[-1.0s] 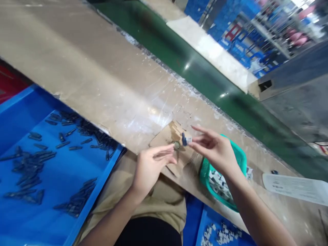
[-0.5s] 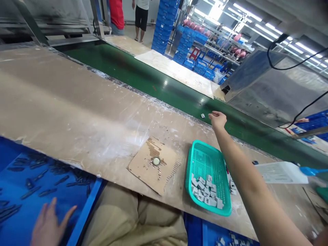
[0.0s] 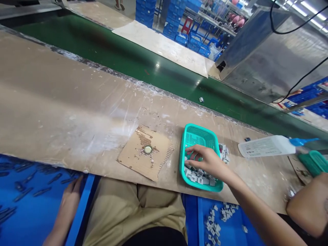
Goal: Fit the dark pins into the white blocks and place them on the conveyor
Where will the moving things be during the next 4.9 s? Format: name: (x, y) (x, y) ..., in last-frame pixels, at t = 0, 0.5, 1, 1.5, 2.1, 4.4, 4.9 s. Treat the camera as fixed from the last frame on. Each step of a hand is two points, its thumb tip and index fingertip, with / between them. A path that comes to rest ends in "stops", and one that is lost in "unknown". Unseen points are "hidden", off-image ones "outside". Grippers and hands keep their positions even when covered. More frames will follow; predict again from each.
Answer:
white block: hidden (191, 153) (138, 157) (130, 160) (130, 161) (220, 85) (220, 85)
dark pin: hidden hidden (62, 202) (55, 209) (112, 195) (222, 87) (222, 87)
right hand: (187, 160)/(185, 153) (193, 154)/(188, 147) (155, 153)/(150, 145) (151, 155)/(150, 144) (151, 155)/(150, 144) unknown

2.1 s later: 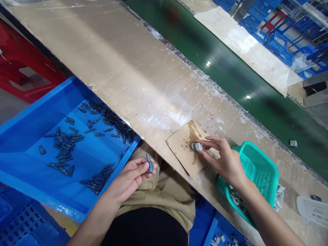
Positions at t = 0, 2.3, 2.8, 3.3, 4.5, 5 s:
white block: (198, 146) outside stops
dark pin: (150, 163) outside outside outside hidden hidden
white block: hidden hidden hidden (313, 176) (198, 140) (214, 140)
dark pin: hidden hidden hidden hidden (161, 154) (183, 155)

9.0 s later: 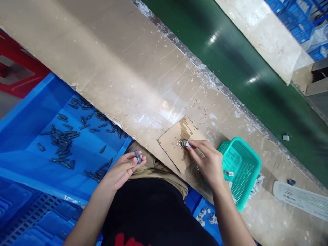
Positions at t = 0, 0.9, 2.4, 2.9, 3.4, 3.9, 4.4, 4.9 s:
white block: (188, 144) (204, 166) (303, 124) stops
dark pin: (138, 157) (187, 158) hidden hidden hidden hidden hidden hidden
white block: hidden hidden hidden (237, 170) (225, 158) (191, 143) (185, 144) (197, 150)
dark pin: hidden hidden hidden hidden hidden (137, 159) (145, 166) (165, 164)
left hand: (140, 157)/(140, 155) (192, 163)/(185, 158) unknown
right hand: (190, 148)/(187, 143) (199, 164)/(202, 154) (239, 170)/(234, 164) (237, 172)/(233, 165) (229, 160)/(226, 153) (191, 147)/(192, 141) (188, 147)/(187, 142) (199, 152)/(201, 145)

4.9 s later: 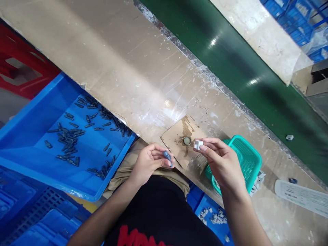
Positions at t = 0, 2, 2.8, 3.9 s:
white block: (198, 145) (294, 126) stops
dark pin: (168, 159) (293, 128) stops
white block: hidden hidden (247, 155) (195, 149)
dark pin: hidden hidden (119, 153) (171, 156)
right hand: (200, 147)/(202, 141) (237, 160)/(234, 156) (234, 157)/(232, 151) (193, 150)/(193, 147)

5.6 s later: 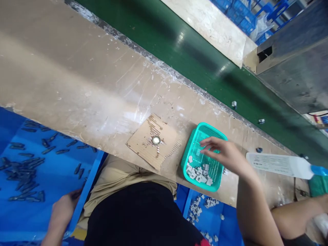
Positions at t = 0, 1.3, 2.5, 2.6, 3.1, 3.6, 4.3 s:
white block: hidden (155, 143) (161, 168) (160, 168) (154, 172) (167, 157) (157, 163)
dark pin: hidden (116, 165) (155, 169) (156, 170) (155, 177) (154, 159) (158, 163)
left hand: (85, 197)/(83, 195) (116, 167)/(120, 162) (142, 175)/(142, 172) (142, 177)/(144, 172) (139, 180)/(143, 178) (146, 163)/(146, 160) (151, 170)/(148, 166)
right hand: (201, 151)/(201, 145) (155, 145)/(158, 137) (155, 168)/(160, 161) (155, 168)/(159, 161) (150, 175)/(154, 164) (162, 163)/(169, 154) (156, 171)/(160, 161)

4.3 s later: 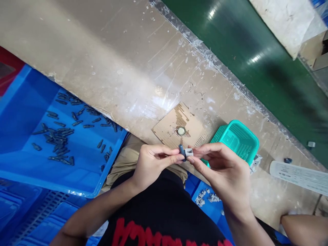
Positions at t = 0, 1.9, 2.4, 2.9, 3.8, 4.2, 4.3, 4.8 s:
white block: (189, 153) hidden hidden (305, 120) stops
dark pin: (182, 152) hidden hidden hidden (300, 122) stops
white block: hidden hidden hidden hidden (232, 156) (208, 150) (206, 148) (190, 133)

